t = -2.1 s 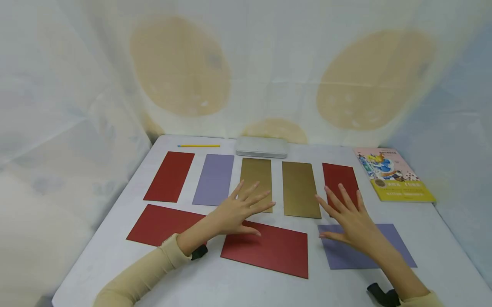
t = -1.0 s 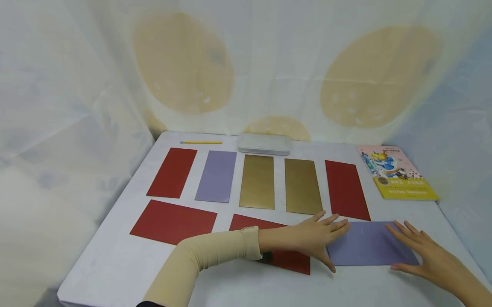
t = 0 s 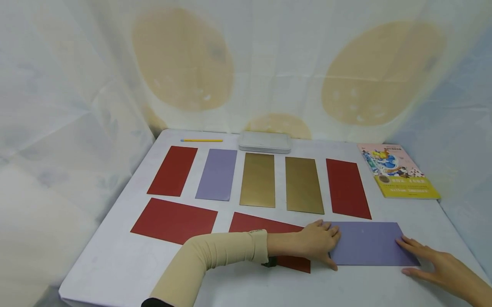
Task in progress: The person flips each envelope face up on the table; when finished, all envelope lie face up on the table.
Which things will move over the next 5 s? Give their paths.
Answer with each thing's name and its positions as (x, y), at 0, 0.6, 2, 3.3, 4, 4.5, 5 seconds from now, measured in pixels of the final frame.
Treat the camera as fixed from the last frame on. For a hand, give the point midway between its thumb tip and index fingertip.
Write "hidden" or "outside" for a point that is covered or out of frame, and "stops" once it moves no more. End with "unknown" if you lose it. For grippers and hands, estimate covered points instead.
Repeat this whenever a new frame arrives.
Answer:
purple envelope: (370, 243) (368, 248) (374, 243) (371, 234) (369, 251) stops
left hand: (340, 251) (340, 255) (343, 242) (339, 220) (331, 233) (333, 238) (332, 255)
right hand: (401, 257) (405, 262) (422, 245) (417, 227) (403, 243) (403, 245) (398, 263)

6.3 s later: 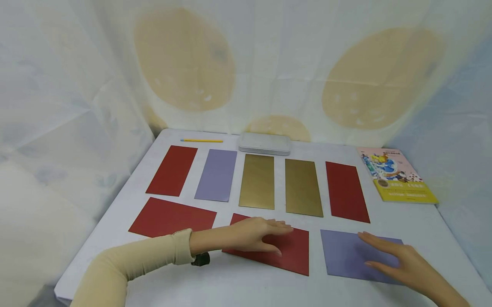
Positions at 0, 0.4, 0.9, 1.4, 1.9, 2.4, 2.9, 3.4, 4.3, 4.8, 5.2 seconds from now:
red envelope: (268, 244) (268, 244) (268, 243) (268, 243) (266, 244) (267, 242) (266, 236) (266, 228) (267, 234) (269, 242) (269, 243)
left hand: (287, 243) (257, 243) (237, 245) (236, 243) (234, 242) (233, 238) (235, 229) (232, 223) (235, 219) (237, 226) (236, 229)
right hand: (361, 251) (330, 248) (299, 259) (297, 259) (298, 258) (302, 252) (306, 242) (303, 226) (301, 225) (302, 234) (303, 236)

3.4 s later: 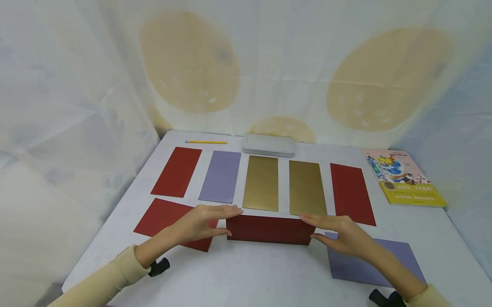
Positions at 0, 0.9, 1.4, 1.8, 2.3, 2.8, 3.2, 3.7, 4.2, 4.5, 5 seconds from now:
red envelope: (270, 229) (271, 235) (273, 244) stops
left hand: (235, 225) (238, 220) (240, 227) (240, 231) (238, 254) (238, 252) (224, 237) (177, 221) (152, 220) stops
right hand: (307, 228) (305, 227) (306, 236) (307, 239) (303, 261) (304, 249) (289, 235) (252, 219) (220, 215) (210, 218) (208, 224)

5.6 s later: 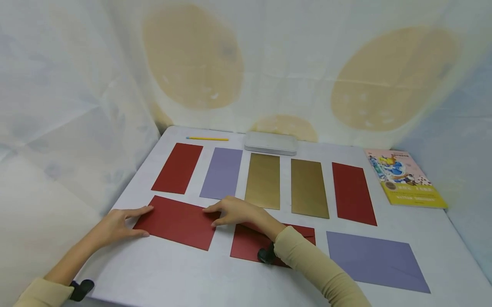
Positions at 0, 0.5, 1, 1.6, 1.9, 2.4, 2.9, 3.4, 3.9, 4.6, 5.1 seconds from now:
red envelope: (178, 222) (179, 222) (177, 223) (175, 219) (175, 221) (182, 219) (183, 214) (185, 208) (186, 210) (182, 224) (182, 225)
left hand: (152, 221) (154, 222) (154, 223) (148, 219) (145, 218) (149, 214) (154, 206) (159, 194) (160, 193) (161, 207) (161, 213)
right hand: (210, 219) (210, 221) (210, 222) (208, 222) (207, 225) (205, 218) (206, 219) (214, 206) (216, 202) (214, 214) (220, 213)

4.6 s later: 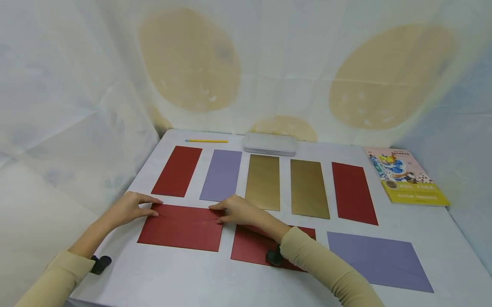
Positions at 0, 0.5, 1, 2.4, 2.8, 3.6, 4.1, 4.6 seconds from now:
left hand: (161, 210) (161, 216) (163, 227) (169, 185) (169, 186) (170, 186) (173, 189) (177, 188)
right hand: (214, 216) (219, 216) (218, 227) (187, 184) (189, 182) (185, 174) (187, 160) (183, 155)

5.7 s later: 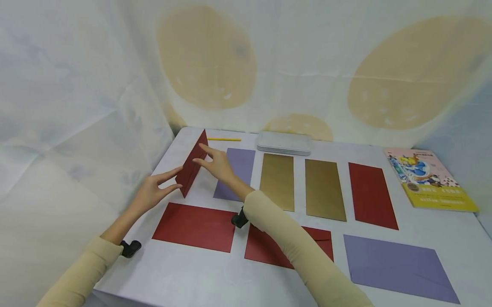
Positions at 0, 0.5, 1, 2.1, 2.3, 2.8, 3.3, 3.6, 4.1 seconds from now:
left hand: (182, 178) (168, 175) (171, 181) (177, 188) (178, 188) (204, 189) (224, 191) stops
right hand: (198, 153) (195, 175) (195, 189) (199, 192) (199, 189) (220, 175) (239, 160) (244, 156) (245, 156)

